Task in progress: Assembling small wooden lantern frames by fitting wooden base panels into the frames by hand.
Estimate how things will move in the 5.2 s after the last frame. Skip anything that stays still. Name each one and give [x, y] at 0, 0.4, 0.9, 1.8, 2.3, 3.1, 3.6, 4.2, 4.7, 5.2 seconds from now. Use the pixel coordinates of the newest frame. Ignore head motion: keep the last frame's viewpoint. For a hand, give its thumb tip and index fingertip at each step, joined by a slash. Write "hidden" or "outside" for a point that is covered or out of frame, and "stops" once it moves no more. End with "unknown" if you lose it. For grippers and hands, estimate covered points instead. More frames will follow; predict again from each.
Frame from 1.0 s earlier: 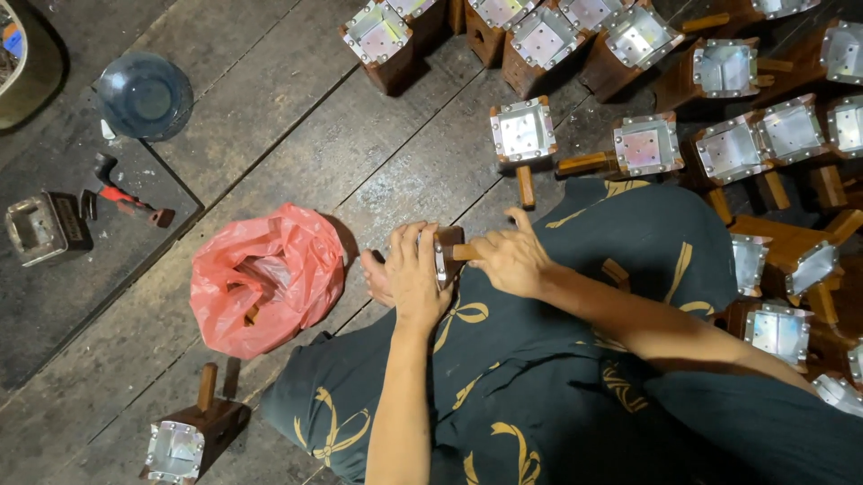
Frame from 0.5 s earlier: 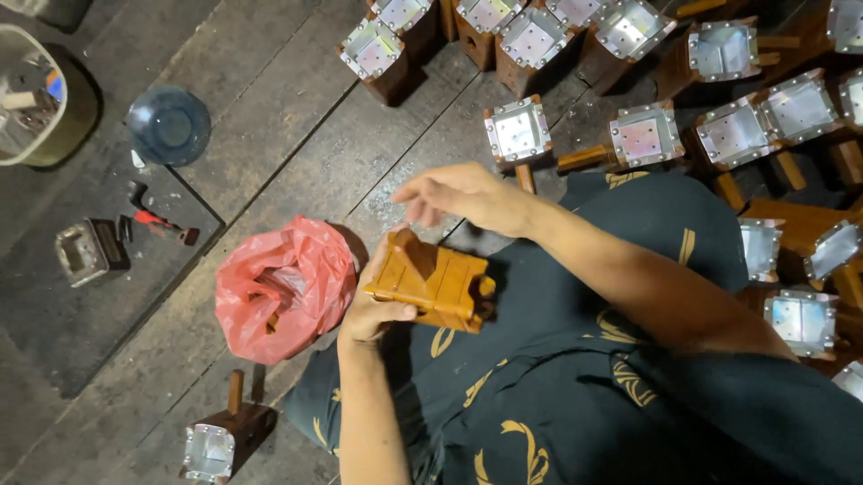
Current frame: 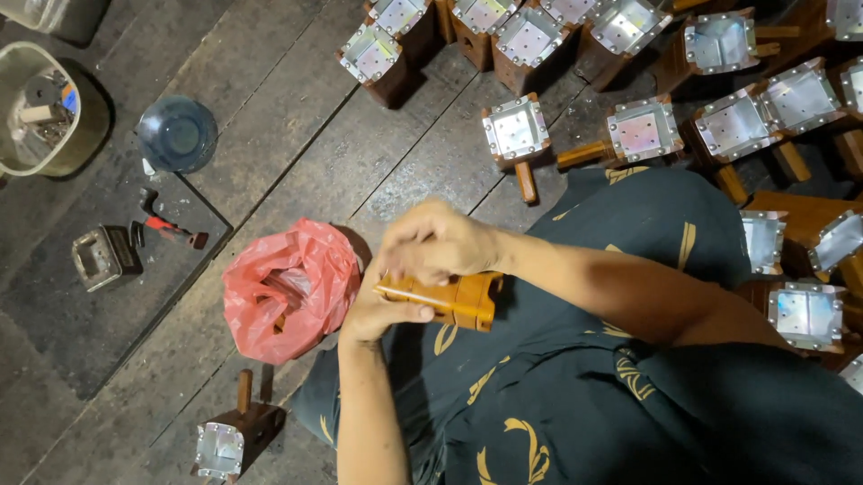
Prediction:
wooden lantern frame with metal top and handle: [440, 292] [440, 272] [437, 257] [437, 249] [429, 246] [427, 245] [426, 244] [424, 244] [435, 236] [558, 169]
left hand: [432, 319]/[411, 233] [454, 299]/[400, 212] [475, 281]/[388, 216] [449, 275]/[406, 209] [411, 249]/[407, 240] [406, 239]/[405, 235] [408, 238]/[400, 237] [406, 248]/[397, 248] [438, 256]/[436, 248] [427, 287]/[411, 275]
right hand: [388, 272]/[388, 287] [418, 207]/[414, 231] [445, 179]/[438, 204] [450, 232]/[447, 222] [434, 239]/[440, 214] [433, 242]/[438, 212] [437, 239]/[442, 217] [437, 240]/[444, 217] [443, 241]/[447, 213] [586, 179]/[574, 164]

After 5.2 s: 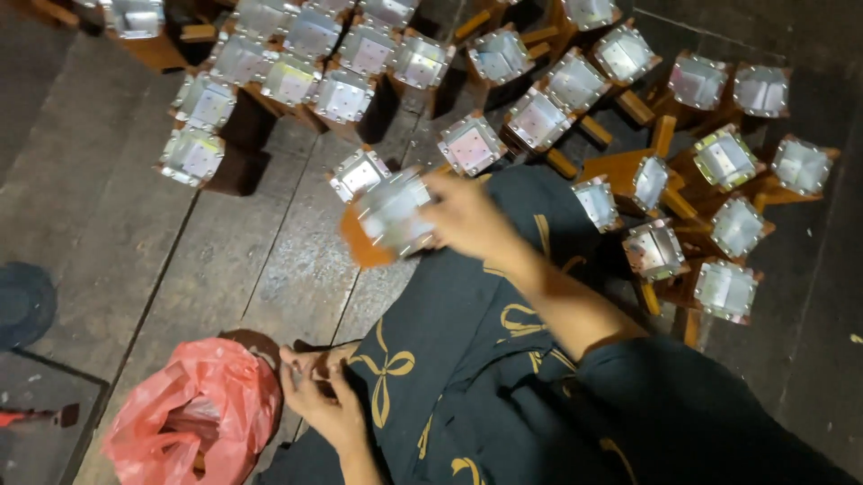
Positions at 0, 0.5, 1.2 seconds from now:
wooden lantern frame with metal top and handle: [391, 218] outside outside
right hand: [419, 218]/[404, 208] [663, 29]/[657, 6] outside

